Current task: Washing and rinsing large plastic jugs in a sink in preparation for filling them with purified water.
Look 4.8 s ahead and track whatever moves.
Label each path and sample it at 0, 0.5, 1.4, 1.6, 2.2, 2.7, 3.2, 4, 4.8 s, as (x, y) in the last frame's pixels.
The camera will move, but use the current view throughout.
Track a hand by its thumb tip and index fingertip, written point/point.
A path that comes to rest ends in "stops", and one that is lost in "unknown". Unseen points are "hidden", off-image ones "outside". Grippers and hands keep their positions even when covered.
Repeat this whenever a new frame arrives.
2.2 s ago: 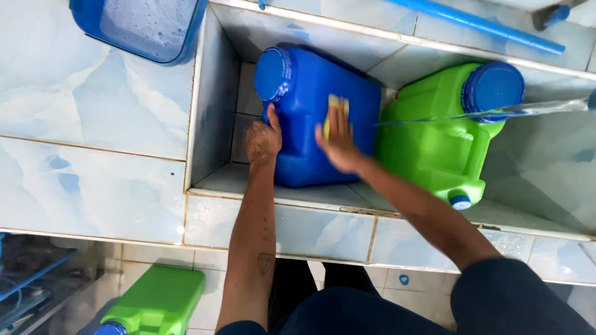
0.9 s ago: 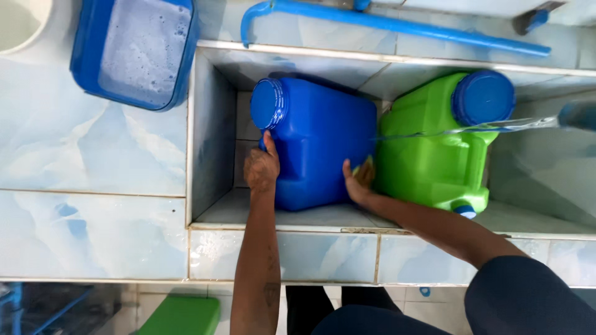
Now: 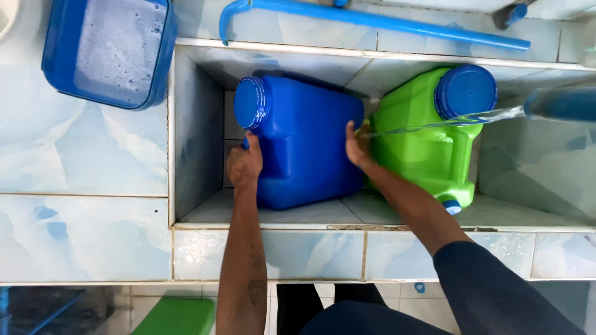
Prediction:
blue plastic jug: (298, 141) (316, 141) (315, 154) (310, 161) (305, 175) (302, 177) (312, 172) (304, 159) (307, 148)
yellow and green sponge: (364, 133) (362, 91) (344, 112) (325, 129) (379, 167) (379, 180) (385, 153) (368, 138) (342, 130)
left hand: (250, 132)/(250, 153) (260, 134)/(266, 145) (246, 148)/(249, 152) (238, 157)/(238, 157) (245, 160)/(230, 153) (243, 157)/(229, 149) (245, 157)/(231, 146) (248, 147)/(228, 125) (259, 129)/(243, 98)
right hand: (342, 124)/(361, 117) (359, 89)/(366, 84) (340, 130)/(340, 113) (316, 154)/(317, 126) (374, 174)/(380, 155) (371, 171)/(369, 160) (380, 162)/(383, 149) (351, 141)/(347, 128) (316, 147)/(322, 124)

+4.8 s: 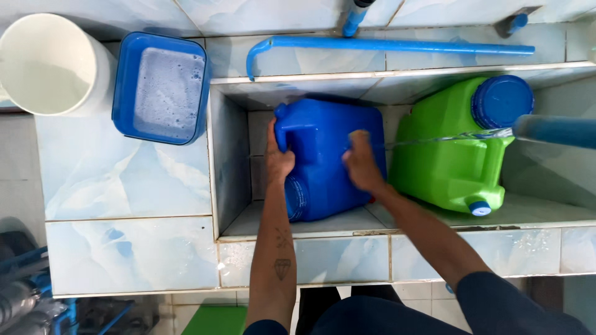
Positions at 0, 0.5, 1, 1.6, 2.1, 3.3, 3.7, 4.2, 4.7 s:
blue plastic jug: (328, 158) (332, 159) (335, 162) (289, 164) (281, 161) stops
green plastic jug with blue cap: (456, 146) (456, 146) (456, 146) (456, 146) (456, 146) (450, 154) (447, 155) (451, 155) (454, 157)
yellow and green sponge: (359, 140) (366, 109) (354, 103) (375, 140) (420, 137) (505, 117) (527, 113) (515, 121) (493, 130)
left hand: (285, 146)/(268, 120) (293, 146)/(275, 126) (310, 163)/(301, 121) (293, 164)/(304, 122) (310, 163)/(294, 125) (453, 172)/(450, 164) (460, 171)/(453, 160) (455, 171)/(451, 164) (459, 173)/(455, 164)
right hand: (336, 158)/(339, 136) (355, 113)/(359, 104) (347, 120)/(349, 97) (382, 121)/(379, 130) (421, 115)/(409, 125) (504, 131)/(508, 106) (527, 130)/(536, 104) (514, 133)/(504, 116) (497, 133)/(487, 138)

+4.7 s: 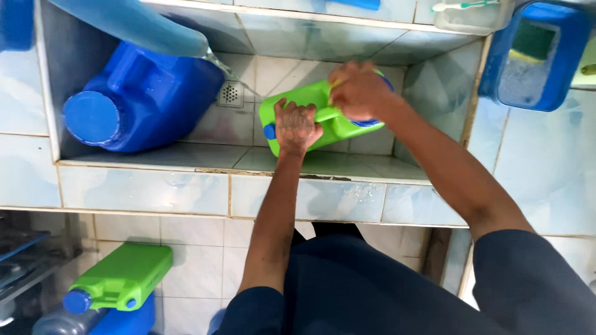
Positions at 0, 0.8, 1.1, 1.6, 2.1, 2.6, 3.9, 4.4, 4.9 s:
green plastic jug with blue cap: (321, 112) (324, 115) (324, 113) (326, 113) (327, 114) (322, 95) (337, 108) stops
yellow and green sponge: (339, 84) (363, 84) (390, 113) (356, 133) (312, 146) (317, 112) (320, 133) (317, 129) (320, 136)
left hand: (310, 124)/(311, 117) (313, 127)/(311, 120) (312, 126)/(310, 119) (313, 129)/(310, 120) (317, 115)/(315, 100) (314, 116)/(308, 94) (309, 125)/(288, 93) stops
right hand: (339, 87)/(337, 92) (357, 77)/(367, 76) (367, 114)/(393, 124) (354, 132)/(348, 137) (298, 165)/(313, 133) (300, 133)/(299, 123) (314, 150)/(309, 124) (309, 147)/(306, 119) (322, 158)/(308, 133)

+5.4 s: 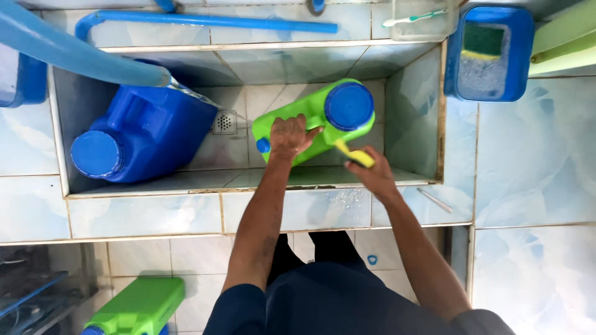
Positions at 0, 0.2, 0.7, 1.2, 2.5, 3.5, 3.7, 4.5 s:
green plastic jug with blue cap: (314, 121) (307, 116) (305, 116) (301, 115) (304, 122) (344, 126) (346, 138) (336, 147)
yellow and green sponge: (355, 154) (380, 136) (309, 136) (311, 109) (344, 100) (342, 84) (356, 107) (364, 117)
left hand: (324, 130)/(302, 126) (315, 122)/(294, 129) (273, 113)/(274, 132) (265, 109)/(271, 131) (258, 111)/(264, 124) (288, 124)/(290, 136) (278, 133)/(282, 142) (276, 135)/(266, 127)
right hand: (342, 171)/(348, 159) (374, 142)/(382, 133) (290, 146)/(304, 117) (294, 117)/(308, 96) (333, 98)/(350, 97) (346, 95)/(345, 79) (337, 123)/(345, 92) (344, 131)/(353, 105)

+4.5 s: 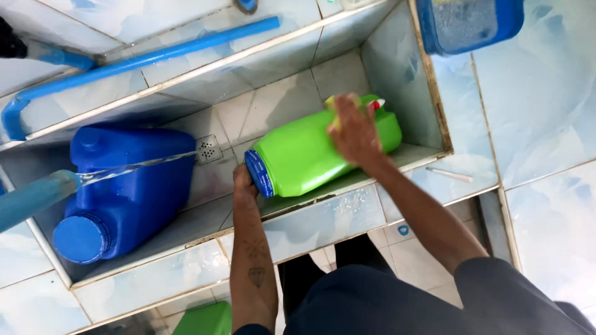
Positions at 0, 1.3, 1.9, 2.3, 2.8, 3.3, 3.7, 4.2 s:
green plastic jug with blue cap: (321, 149) (320, 151) (317, 150) (309, 149) (305, 141) (300, 129) (294, 122) (303, 127)
yellow and green sponge: (339, 112) (351, 150) (297, 136) (290, 135) (287, 134) (276, 128) (301, 92) (284, 96)
left hand: (253, 158)/(241, 152) (253, 160)/(246, 150) (244, 161)/(240, 152) (247, 160)/(225, 149) (252, 153)/(228, 145) (253, 139)/(225, 131) (257, 138)/(224, 119) (264, 135)/(240, 119)
right hand: (323, 134)/(323, 103) (331, 143)/(371, 131) (283, 150)/(296, 128) (270, 150)/(285, 134) (271, 157)/(282, 130) (267, 155)/(271, 118) (293, 117)/(310, 89) (275, 113)/(285, 73)

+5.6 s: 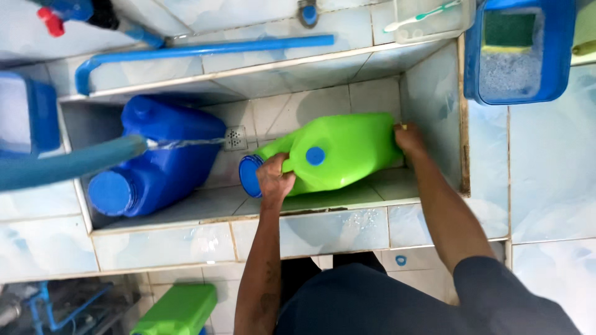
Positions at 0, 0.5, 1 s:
green plastic jug with blue cap: (324, 154) (296, 142) (230, 167)
yellow and green sponge: (401, 132) (346, 116) (181, 129)
left hand: (291, 163)/(293, 160) (307, 131)/(306, 116) (198, 220)/(192, 205)
right hand: (395, 123)/(397, 127) (331, 115)/(343, 101) (152, 140)/(173, 131)

